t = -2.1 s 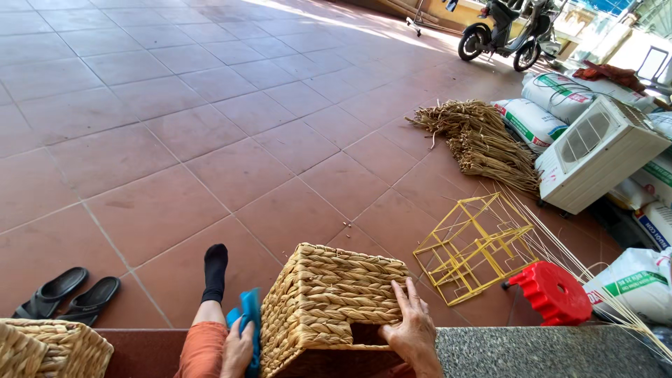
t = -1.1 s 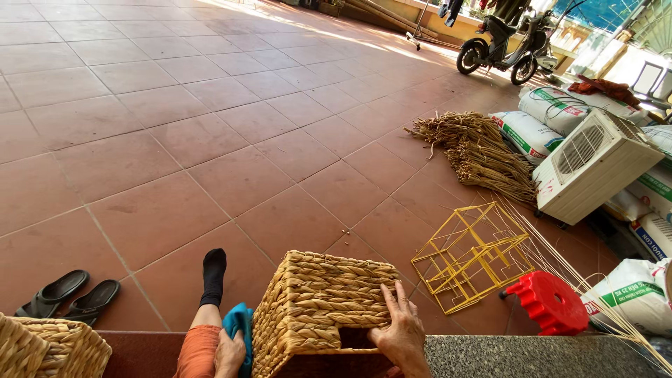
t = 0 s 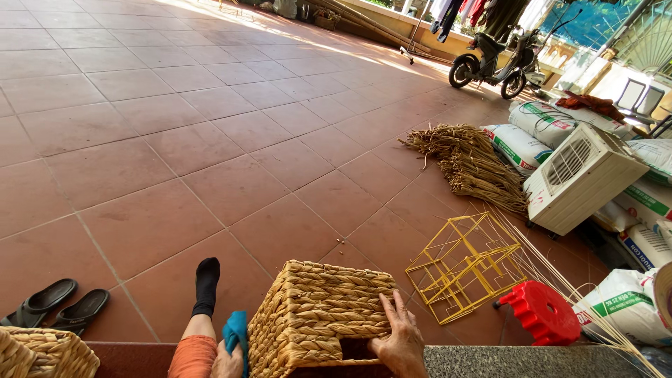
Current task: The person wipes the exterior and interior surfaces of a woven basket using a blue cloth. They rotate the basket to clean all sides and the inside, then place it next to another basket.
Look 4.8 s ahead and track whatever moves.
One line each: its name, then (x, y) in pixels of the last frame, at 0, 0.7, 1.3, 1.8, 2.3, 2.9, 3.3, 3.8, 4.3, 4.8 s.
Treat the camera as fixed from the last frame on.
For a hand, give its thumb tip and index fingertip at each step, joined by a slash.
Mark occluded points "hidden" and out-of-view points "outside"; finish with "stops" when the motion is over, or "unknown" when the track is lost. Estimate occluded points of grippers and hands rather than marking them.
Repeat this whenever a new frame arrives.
woven rectangular basket: (321, 323) (325, 326) (331, 334) (324, 334) (346, 336) (355, 322) (342, 313) (291, 339) (279, 347) (292, 344)
blue cloth: (236, 334) (243, 325) (317, 277) (232, 346) (244, 348) (264, 322) (255, 273) (242, 287) (174, 305) (213, 320)
left hand: (246, 324)/(233, 316) (242, 326)/(234, 320) (302, 297)/(287, 267) (234, 336)/(217, 339) (248, 334)/(243, 339) (260, 316)/(248, 312) (244, 276)/(230, 256) (232, 288)/(220, 271) (167, 304)/(147, 281) (203, 324)/(193, 311)
right hand: (380, 345)/(385, 293) (386, 349)/(390, 296) (387, 349)/(394, 297) (386, 350)/(393, 298) (427, 347)/(440, 313) (404, 318)/(434, 305) (445, 325)/(436, 317) (383, 338)/(379, 339) outside/(293, 329) (307, 373)/(319, 327)

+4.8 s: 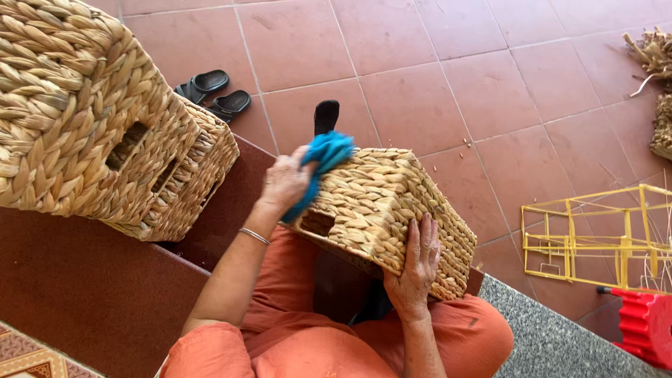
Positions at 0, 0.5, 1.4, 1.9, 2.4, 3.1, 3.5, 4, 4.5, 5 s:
woven rectangular basket: (383, 220) (392, 228) (351, 215) (335, 199) (347, 201) (330, 204) (335, 211) (357, 225) (367, 214) (394, 221)
blue cloth: (320, 164) (413, 170) (348, 169) (235, 137) (283, 114) (301, 142) (234, 143) (351, 167) (272, 172) (423, 183)
left hand: (312, 164)/(307, 148) (404, 206)/(400, 167) (327, 192)/(331, 158) (256, 128)/(250, 117) (271, 111)/(265, 98) (286, 149)/(290, 123) (240, 134)/(232, 130) (330, 174)/(330, 142) (266, 162)/(258, 157) (402, 201)/(393, 167)
right hand: (386, 250)/(416, 221) (401, 248)/(429, 219) (339, 246)/(368, 209) (306, 233)/(336, 196) (296, 223)/(333, 187) (301, 233)/(334, 190) (309, 239)/(336, 199) (337, 246)/(364, 207) (371, 246)/(389, 209) (409, 239)/(435, 210)

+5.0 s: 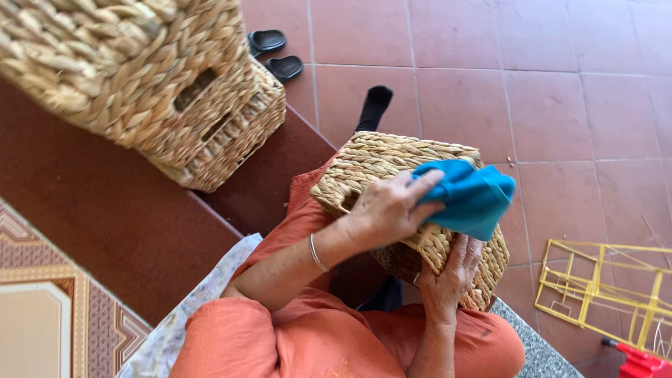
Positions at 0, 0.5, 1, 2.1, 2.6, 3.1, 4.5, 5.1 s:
woven rectangular basket: (420, 226) (416, 212) (440, 200) (460, 229) (451, 235) (450, 237) (448, 234) (440, 224)
blue cloth: (465, 196) (322, 176) (368, 155) (445, 174) (369, 196) (419, 180) (408, 187) (364, 187)
left hand: (438, 209)/(438, 172) (334, 156)/(340, 156) (379, 145)/(384, 131) (441, 171)/(446, 152) (377, 186)/(371, 173) (419, 171)/(421, 154) (415, 183)/(418, 166) (377, 175)/(368, 173)
right hand: (430, 247)/(466, 226) (438, 243)/(475, 225) (456, 266)/(470, 257) (531, 288)/(543, 277) (530, 295)/(550, 275) (521, 298)/(537, 279) (511, 286)/(533, 273) (511, 277)/(533, 266)

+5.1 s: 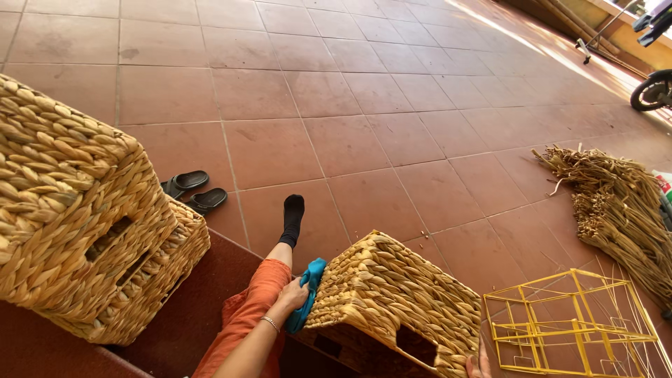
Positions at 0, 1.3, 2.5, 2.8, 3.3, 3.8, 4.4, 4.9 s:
woven rectangular basket: (388, 307) (413, 308) (419, 313) (423, 325) (421, 331) (424, 327) (417, 325) (426, 336)
blue cloth: (308, 290) (396, 274) (368, 289) (411, 285) (342, 294) (384, 280) (392, 301) (321, 293)
left hand: (316, 274)/(309, 274) (397, 288)/(391, 257) (376, 285)/(375, 273) (405, 286)/(403, 260) (349, 287)/(342, 274) (384, 278)/(381, 261) (390, 316)/(385, 282) (324, 280)/(317, 269)
right hand: (466, 340)/(480, 322) (471, 334)/(482, 319) (467, 337)/(481, 320) (475, 351)/(491, 334) (477, 371)/(499, 348) outside/(500, 354) outside/(480, 363) outside

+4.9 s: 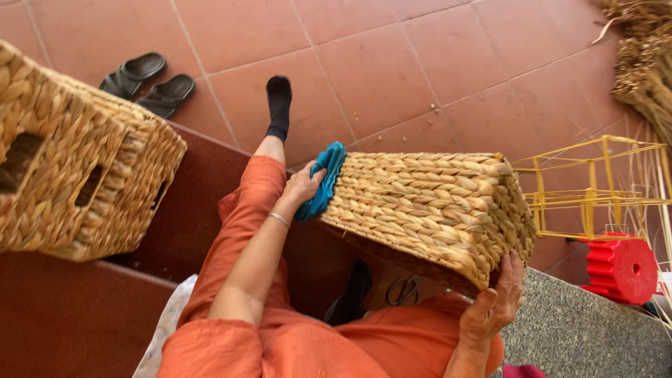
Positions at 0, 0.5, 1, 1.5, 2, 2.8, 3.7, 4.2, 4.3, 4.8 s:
woven rectangular basket: (430, 215) (434, 218) (431, 214) (431, 186) (416, 211) (373, 202) (369, 169) (364, 174) (362, 178) (354, 179)
blue cloth: (324, 178) (436, 199) (319, 190) (310, 178) (304, 173) (408, 243) (358, 197) (365, 191) (331, 187) (401, 197)
left hand: (326, 166)/(318, 155) (425, 224)/(425, 188) (325, 176)/(316, 163) (311, 158)/(318, 159) (295, 163)/(298, 157) (402, 257)/(406, 220) (347, 208)/(349, 185) (350, 210)/(359, 184) (318, 203)/(324, 178) (379, 227)/(387, 195)
right hand: (496, 290)/(507, 257) (508, 292)/(519, 257) (491, 283)/(516, 248) (521, 210)/(536, 194) (484, 197)/(499, 151) (437, 205)/(463, 178) (419, 137)/(424, 129) (443, 152)/(448, 149) stops

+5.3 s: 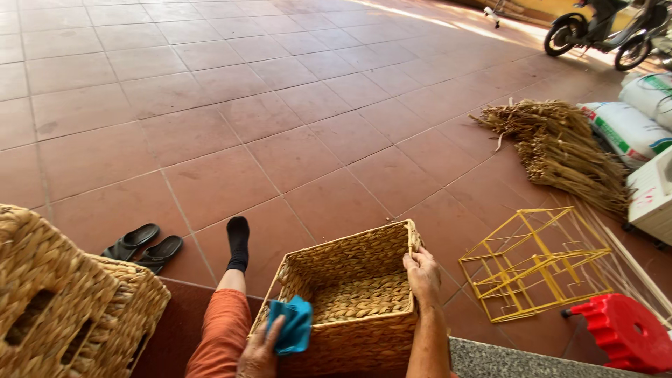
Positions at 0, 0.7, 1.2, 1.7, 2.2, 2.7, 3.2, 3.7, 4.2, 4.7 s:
woven rectangular basket: (344, 299) (360, 285) (361, 284) (365, 288) (360, 282) (363, 285) (363, 282) (363, 300) (354, 298) (352, 300)
blue cloth: (291, 323) (386, 307) (354, 301) (346, 316) (388, 304) (337, 317) (406, 304) (300, 334) (417, 317) (277, 346)
left hand: (274, 343)/(280, 312) (362, 326)/(372, 299) (344, 336)/(347, 299) (324, 337)/(333, 306) (374, 331)/(382, 299) (323, 340)/(326, 304) (394, 332)/(398, 299) (285, 349)/(289, 316) (408, 348)/(408, 304) (276, 354)/(273, 319)
right hand: (406, 256)/(408, 254) (428, 250)/(431, 250) (419, 247)/(422, 245) (427, 253)/(429, 251) (423, 247)/(426, 243) (426, 255)/(428, 254) (428, 247)/(430, 245) (425, 260)/(427, 258) (419, 256)/(420, 254) (414, 263)/(416, 261)

